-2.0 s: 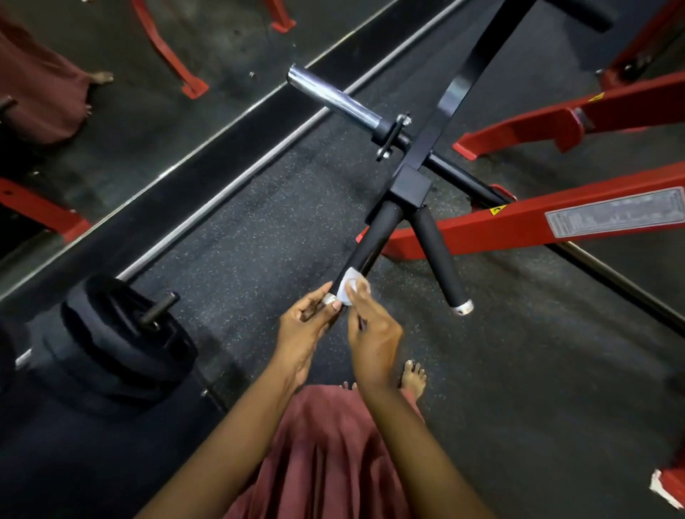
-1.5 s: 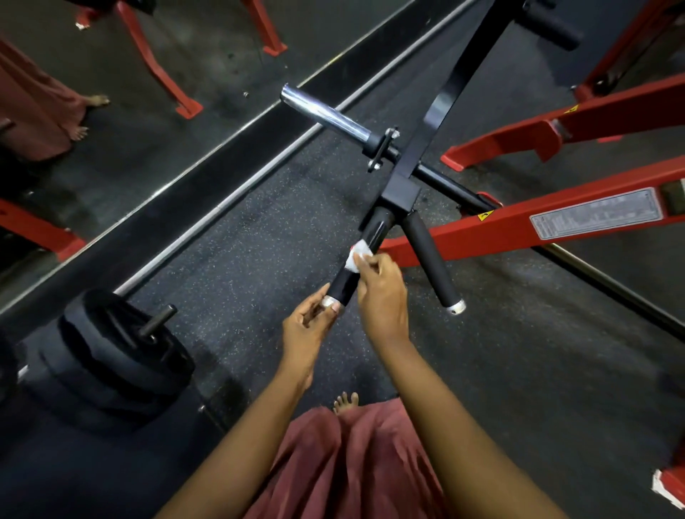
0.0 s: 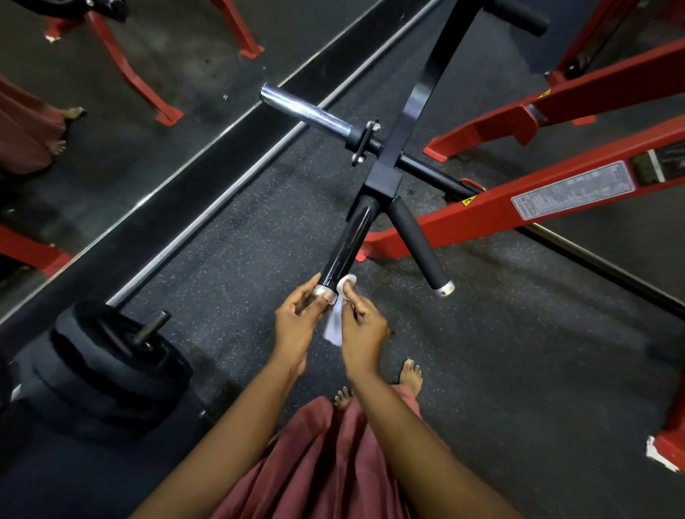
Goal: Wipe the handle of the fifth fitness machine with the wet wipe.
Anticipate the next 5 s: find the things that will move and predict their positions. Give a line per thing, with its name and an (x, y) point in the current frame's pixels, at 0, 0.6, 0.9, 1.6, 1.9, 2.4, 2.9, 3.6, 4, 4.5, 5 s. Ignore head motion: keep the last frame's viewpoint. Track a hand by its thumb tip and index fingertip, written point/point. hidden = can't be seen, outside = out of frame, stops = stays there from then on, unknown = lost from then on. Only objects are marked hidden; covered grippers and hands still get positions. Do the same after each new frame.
white wet wipe: (338, 310) (332, 241) (326, 251) (342, 260) (369, 226) (331, 309) (392, 275) (408, 214) (422, 214) (422, 244) (401, 198)
left hand: (330, 297)/(322, 275) (329, 298)/(318, 281) (329, 298)/(319, 282) (327, 299)/(319, 282) (328, 298)/(319, 281) (325, 298)/(320, 283) (348, 256)/(332, 235) (355, 257)/(348, 215) (361, 256)/(350, 216) stops
right hand: (347, 301)/(346, 281) (341, 245)/(335, 237) (333, 252)/(329, 247) (368, 266)/(352, 248) (381, 239)/(376, 215) (342, 313)/(342, 290) (408, 277)/(400, 256) (421, 237)/(409, 214) (431, 234)/(424, 211) (434, 273)/(424, 249) (413, 221)/(403, 204)

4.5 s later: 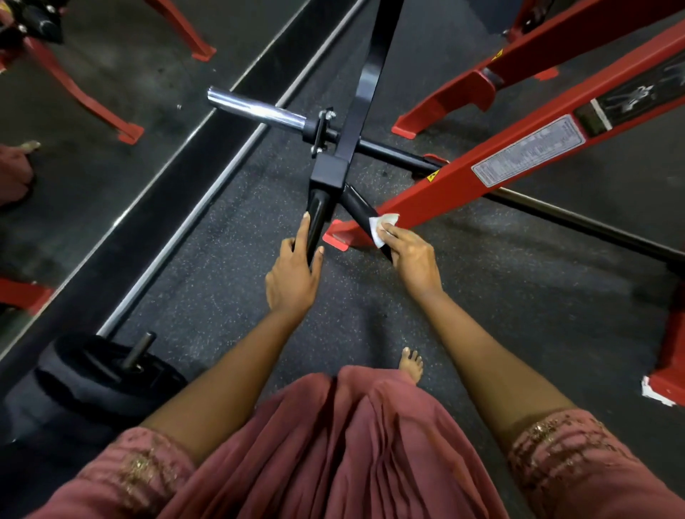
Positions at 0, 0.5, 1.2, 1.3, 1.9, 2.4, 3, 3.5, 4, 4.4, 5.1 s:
white wet wipe: (382, 228) (352, 186) (406, 227) (410, 221) (367, 201) (403, 228) (400, 247) (356, 213) (365, 230) (365, 234) (420, 288)
left hand: (319, 246)/(301, 212) (318, 245)/(302, 212) (375, 259)/(364, 227) (380, 254)/(358, 231) (405, 257)/(374, 240) (411, 268)/(388, 250) (413, 266)/(386, 253) (411, 267)/(381, 261) (411, 267)/(378, 269) (413, 270)/(379, 269) (400, 263)/(394, 255)
right hand: (398, 254)/(384, 232) (367, 207)/(355, 191) (424, 232)/(407, 215) (421, 218)/(405, 204) (381, 205)/(365, 195) (405, 228)/(395, 209) (416, 256)/(399, 242) (375, 218)/(360, 213) (386, 229)/(374, 228) (387, 250)/(376, 243) (419, 279)/(414, 261)

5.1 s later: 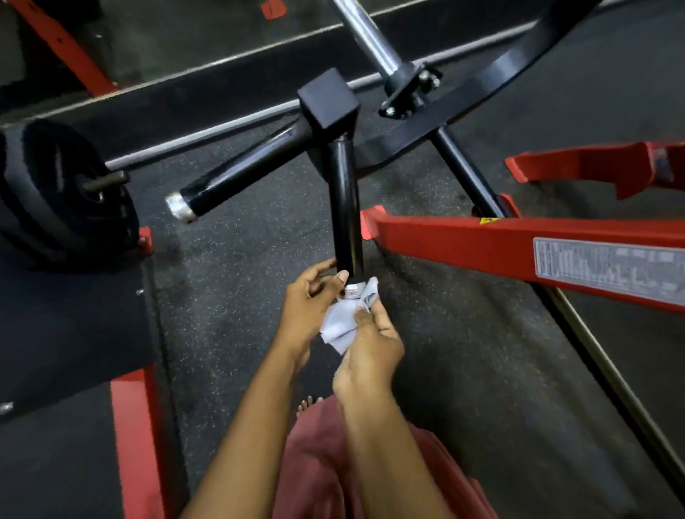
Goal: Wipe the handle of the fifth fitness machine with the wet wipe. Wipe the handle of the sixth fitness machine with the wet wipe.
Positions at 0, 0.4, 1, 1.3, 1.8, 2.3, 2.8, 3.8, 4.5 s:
white wet wipe: (346, 319) (339, 319) (353, 270) (358, 298) (348, 304) (385, 367) outside hidden hidden
left hand: (345, 274)/(344, 261) (346, 274)/(344, 263) (337, 263)/(346, 267) (349, 272)/(343, 262) (350, 275)/(341, 265) (365, 339)/(362, 295) outside unknown
right hand: (354, 309)/(365, 286) (352, 310)/(364, 294) (362, 298)/(361, 265) (370, 299)/(364, 281) (351, 307)/(368, 279) (400, 374)/(396, 353) outside unknown

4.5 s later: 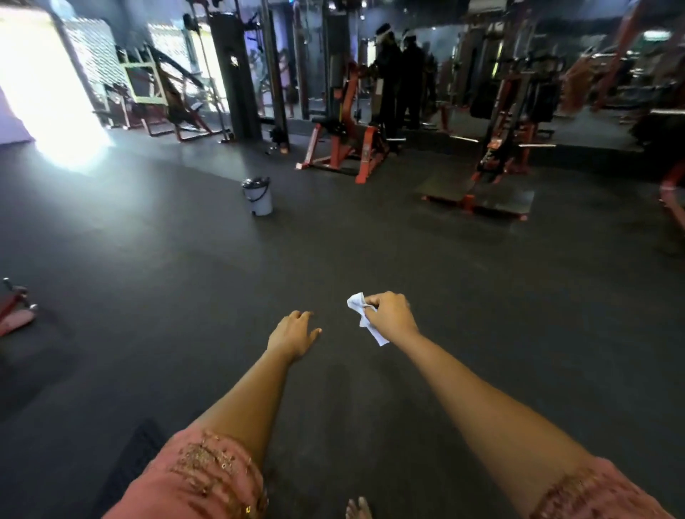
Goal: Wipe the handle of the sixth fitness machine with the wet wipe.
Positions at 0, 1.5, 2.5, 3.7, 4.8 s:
white wet wipe: (365, 316) outside outside hidden hidden
left hand: (320, 328)/(310, 312) outside outside unknown
right hand: (371, 305)/(371, 323) outside outside unknown

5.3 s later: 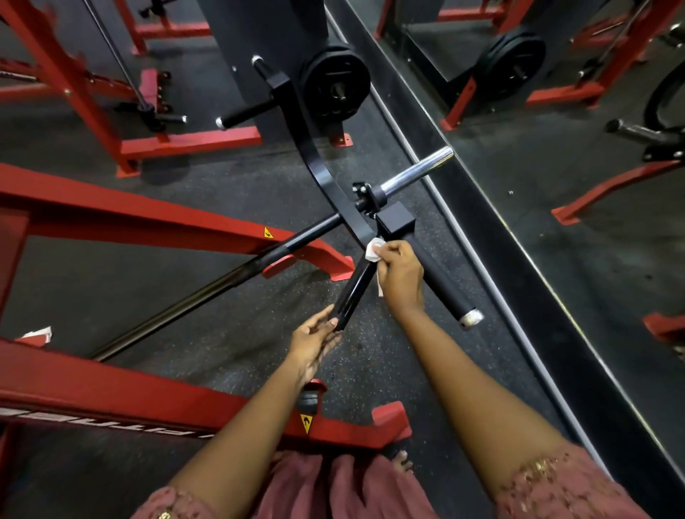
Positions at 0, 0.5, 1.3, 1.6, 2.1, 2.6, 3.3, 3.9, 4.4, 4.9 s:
white wet wipe: (375, 253) (332, 320) (344, 337) (379, 276) (367, 319) (355, 269) (334, 365) (328, 338) (392, 319) (424, 245)
left hand: (336, 323)/(334, 307) (326, 322)/(335, 314) (333, 328)/(335, 316) (334, 325)/(334, 314) (335, 327)/(334, 315) (333, 324)/(334, 314) (342, 318)/(340, 308) (339, 321)/(339, 309) (368, 271)/(365, 237) (389, 270)/(380, 231)
right hand: (378, 256)/(374, 256) (346, 327)/(334, 312) (352, 333)/(358, 321) (379, 277)/(384, 269) (372, 316)/(373, 306) (359, 282)/(356, 259) (341, 365)/(344, 360) (331, 336)/(336, 328) (406, 311)/(409, 295) (431, 258)/(425, 238)

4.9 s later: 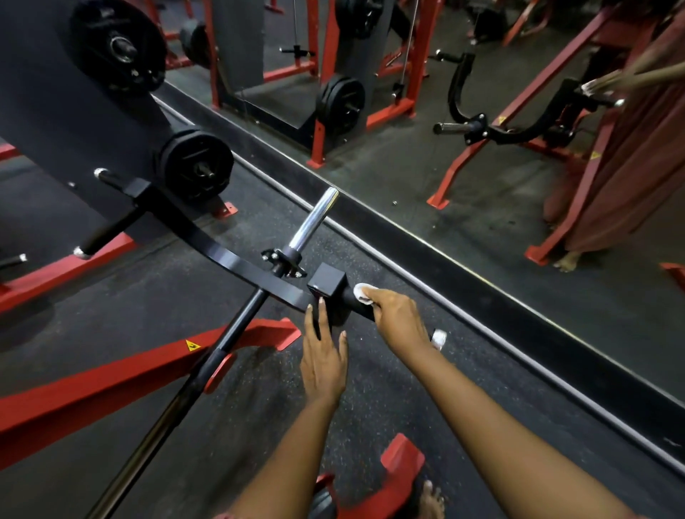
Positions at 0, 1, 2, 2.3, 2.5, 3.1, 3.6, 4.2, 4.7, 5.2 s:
white wet wipe: (364, 293) (403, 318) (399, 302) (376, 301) (432, 334) (446, 353) (427, 361) (374, 342) (375, 339) (368, 307)
left hand: (343, 330)/(318, 298) (343, 331)/(320, 300) (363, 322)/(356, 285) (363, 321)/(356, 284) (369, 321)/(358, 284) (399, 334)/(405, 306) (404, 333)/(406, 310) (345, 333)/(351, 296) (331, 335)/(338, 298) (337, 364)/(314, 322)
right hand: (377, 303)/(361, 286) (417, 331)/(406, 329) (418, 315)/(408, 313) (390, 305)/(381, 306) (443, 327)/(423, 323) (450, 352)/(445, 327) (446, 359)/(449, 338) (376, 342)/(380, 326) (376, 339)/(381, 329) (391, 321)/(369, 301)

